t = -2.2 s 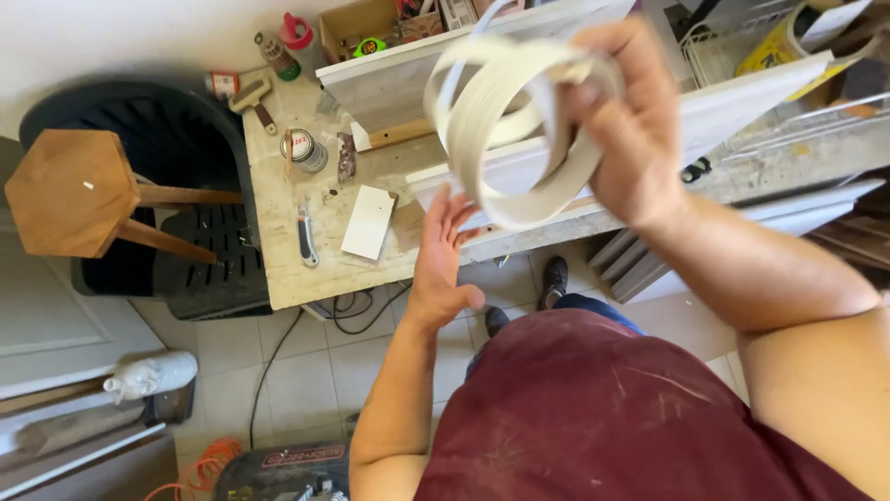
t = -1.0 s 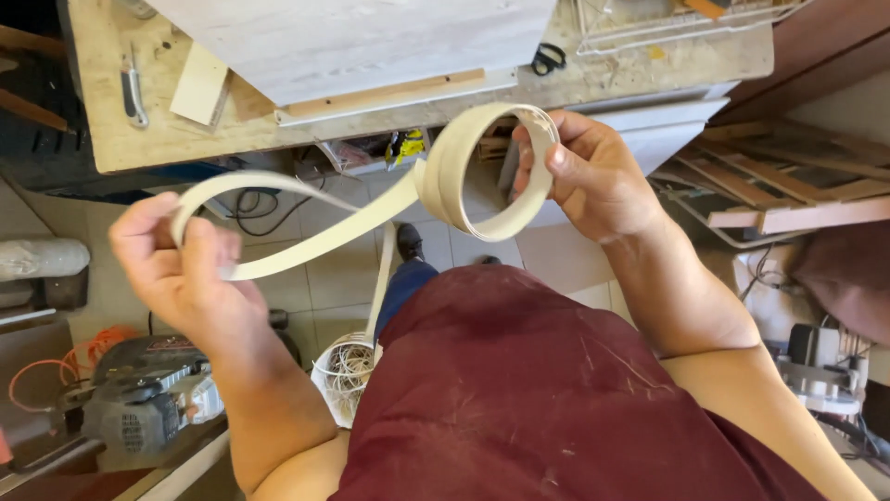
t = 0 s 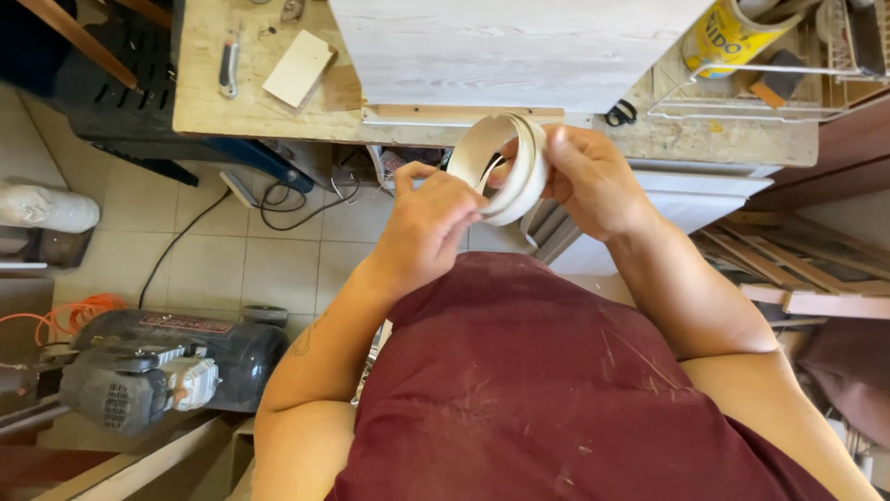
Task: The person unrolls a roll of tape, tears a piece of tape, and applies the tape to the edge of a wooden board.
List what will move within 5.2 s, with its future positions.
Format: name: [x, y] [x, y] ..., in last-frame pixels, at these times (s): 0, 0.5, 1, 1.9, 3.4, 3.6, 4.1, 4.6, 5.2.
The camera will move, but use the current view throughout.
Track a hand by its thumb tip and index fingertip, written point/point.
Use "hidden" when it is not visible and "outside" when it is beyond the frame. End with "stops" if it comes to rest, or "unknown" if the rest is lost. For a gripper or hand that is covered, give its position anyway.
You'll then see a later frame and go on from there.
roll of cream edge banding tape: [498, 168] [379, 174] [403, 178] [452, 132] [317, 109] [309, 129] [431, 116] [471, 174] [496, 178]
left hand: [482, 210]/[476, 219] [292, 180]/[346, 163] [406, 212]/[360, 140] [351, 121]/[359, 136] [159, 169]/[184, 153] [148, 209]/[178, 202] [423, 120]/[418, 95] [470, 148]/[476, 161] [484, 177]/[486, 181]
right hand: [539, 131]/[514, 154] [411, 183]/[415, 147] [433, 185]/[437, 157] [498, 112]/[504, 111] [461, 91]/[459, 93] [458, 83]/[459, 91] [439, 127]/[437, 85] [476, 193]/[458, 159] [482, 183]/[475, 177]

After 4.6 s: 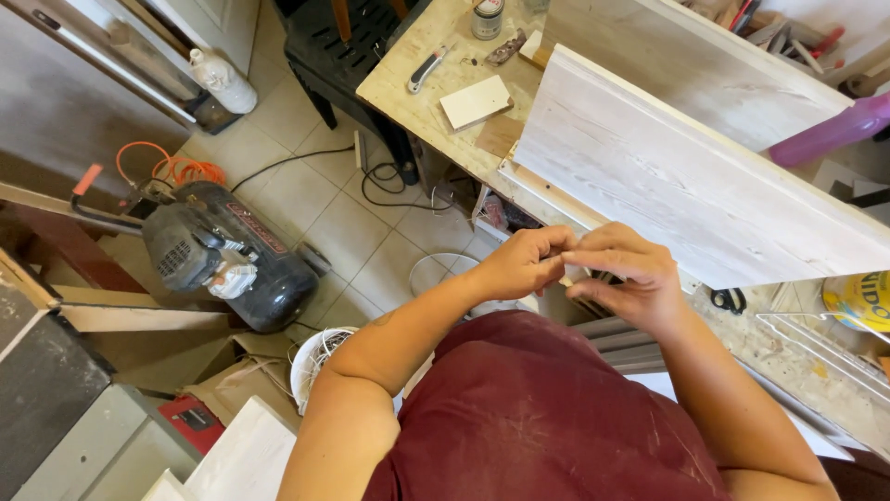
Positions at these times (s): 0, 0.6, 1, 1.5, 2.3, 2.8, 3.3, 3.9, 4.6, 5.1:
roll of cream edge banding tape: [567, 276] [585, 292] [582, 282] [566, 277] [580, 273] [596, 282] [573, 278] [584, 289] [572, 286] [575, 287]
left hand: [579, 254]/[576, 265] [575, 283]/[574, 287] [577, 276]/[575, 275] [572, 279]/[581, 265] [594, 290]/[589, 277] [588, 287]/[587, 285] [562, 286]/[569, 286] [583, 293]/[589, 293] [579, 297]/[572, 295] [563, 277]/[560, 286]
right hand: [562, 294]/[566, 260] [572, 288]/[570, 281] [569, 287]/[568, 265] [556, 282]/[557, 246] [594, 282]/[585, 271] [575, 290]/[584, 256] [580, 290]/[583, 257] [579, 301]/[587, 277] [582, 287]/[582, 281] [579, 285]/[582, 274]

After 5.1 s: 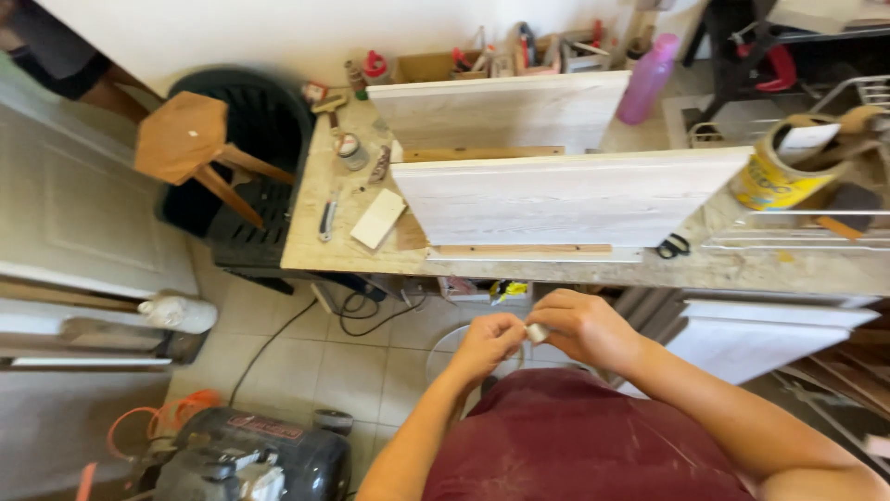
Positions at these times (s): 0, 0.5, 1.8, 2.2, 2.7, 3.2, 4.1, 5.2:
roll of cream edge banding tape: [535, 333] [525, 332] [527, 320] [544, 310] [550, 310] [550, 325] [557, 313] [555, 309]
left hand: [524, 327]/[527, 336] [537, 329]/[533, 334] [551, 325]/[546, 324] [557, 315]/[556, 323] [557, 314]/[551, 327] [549, 328]/[549, 337] [563, 330]/[548, 310] [558, 319]/[557, 303]
right hand: [532, 334]/[529, 323] [528, 343]/[533, 328] [534, 323]/[534, 315] [555, 309]/[542, 303] [552, 320]/[540, 305] [554, 346]/[537, 308] [564, 317]/[554, 303] [560, 322]/[545, 306]

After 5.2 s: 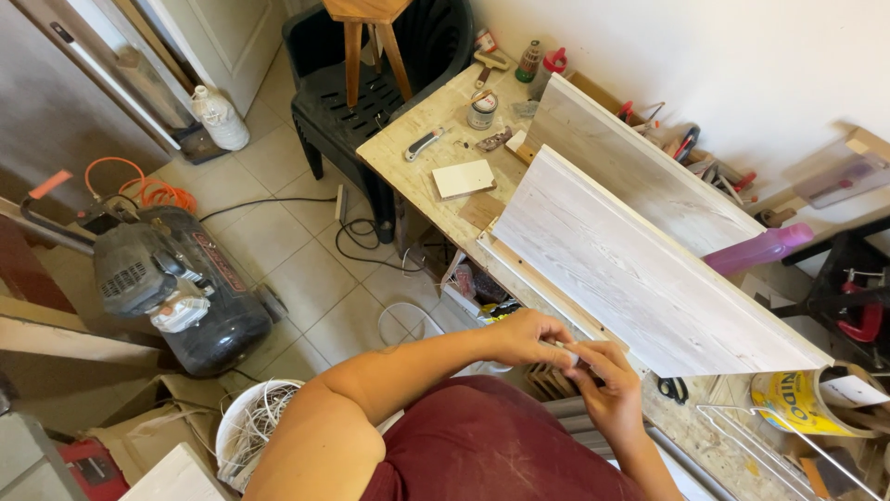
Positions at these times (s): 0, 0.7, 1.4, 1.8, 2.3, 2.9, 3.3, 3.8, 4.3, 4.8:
roll of cream edge banding tape: [572, 355] [571, 358] [554, 346] [521, 335] [488, 343] [515, 415] [518, 480] outside [499, 482] [451, 431]
left hand: [571, 364]/[572, 352] [573, 371]/[577, 367] [556, 363]/[560, 353] [520, 353]/[539, 338] [487, 354]/[492, 347] [521, 452]/[504, 417] [529, 497]/[513, 476] outside outside/[503, 479] [448, 445]/[467, 432]
right hand: [567, 367]/[568, 346] [570, 368]/[569, 347] [552, 357]/[550, 338] [522, 345]/[518, 328] [478, 348]/[480, 334] [512, 430]/[513, 414] outside/[521, 478] outside [491, 492]/[494, 477] [442, 445]/[448, 416]

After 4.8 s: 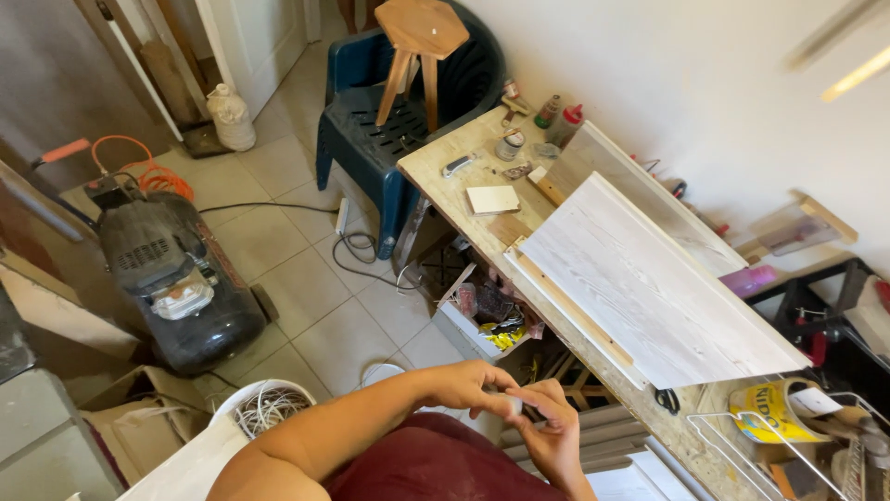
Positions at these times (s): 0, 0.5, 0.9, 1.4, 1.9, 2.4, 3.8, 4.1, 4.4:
roll of cream edge banding tape: [512, 404] [466, 380] [512, 385] [565, 406] [558, 403] [551, 413] [550, 430] stops
left hand: [514, 413]/[521, 409] [466, 389]/[471, 384] [508, 393]/[519, 388] [568, 418]/[559, 411] [568, 422]/[554, 408] [556, 423]/[543, 416] [556, 447]/[540, 432] [548, 432]/[544, 423] [551, 436]/[561, 428]
right hand: [506, 415]/[509, 391] [458, 388]/[461, 371] [507, 391]/[508, 375] [559, 415]/[562, 400] [550, 425]/[561, 395] [541, 426]/[547, 405] [541, 442]/[548, 427] [542, 436]/[548, 417] [548, 441]/[554, 416]

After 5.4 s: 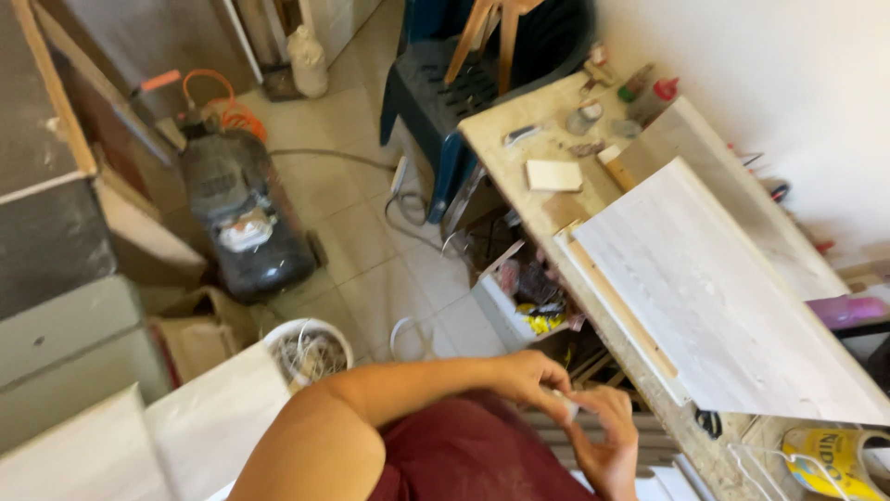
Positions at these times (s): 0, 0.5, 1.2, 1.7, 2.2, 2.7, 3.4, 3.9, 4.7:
roll of cream edge banding tape: [567, 406] [568, 396] [561, 387] [516, 372] [545, 396] [584, 420] [567, 388] [575, 378] [575, 389]
left hand: [567, 419]/[565, 406] [575, 418]/[560, 399] [555, 394]/[547, 393] [526, 393]/[510, 377] [550, 410]/[529, 397] [583, 425]/[589, 425] [578, 410]/[556, 394] [571, 384]/[575, 388] [572, 390]/[577, 389]
right hand: [564, 413]/[570, 399] [556, 410]/[569, 395] [550, 393]/[555, 376] [509, 379]/[516, 370] [532, 398]/[536, 387] [576, 432]/[582, 409] [558, 393]/[562, 384] [563, 384]/[567, 367] [571, 398]/[571, 378]

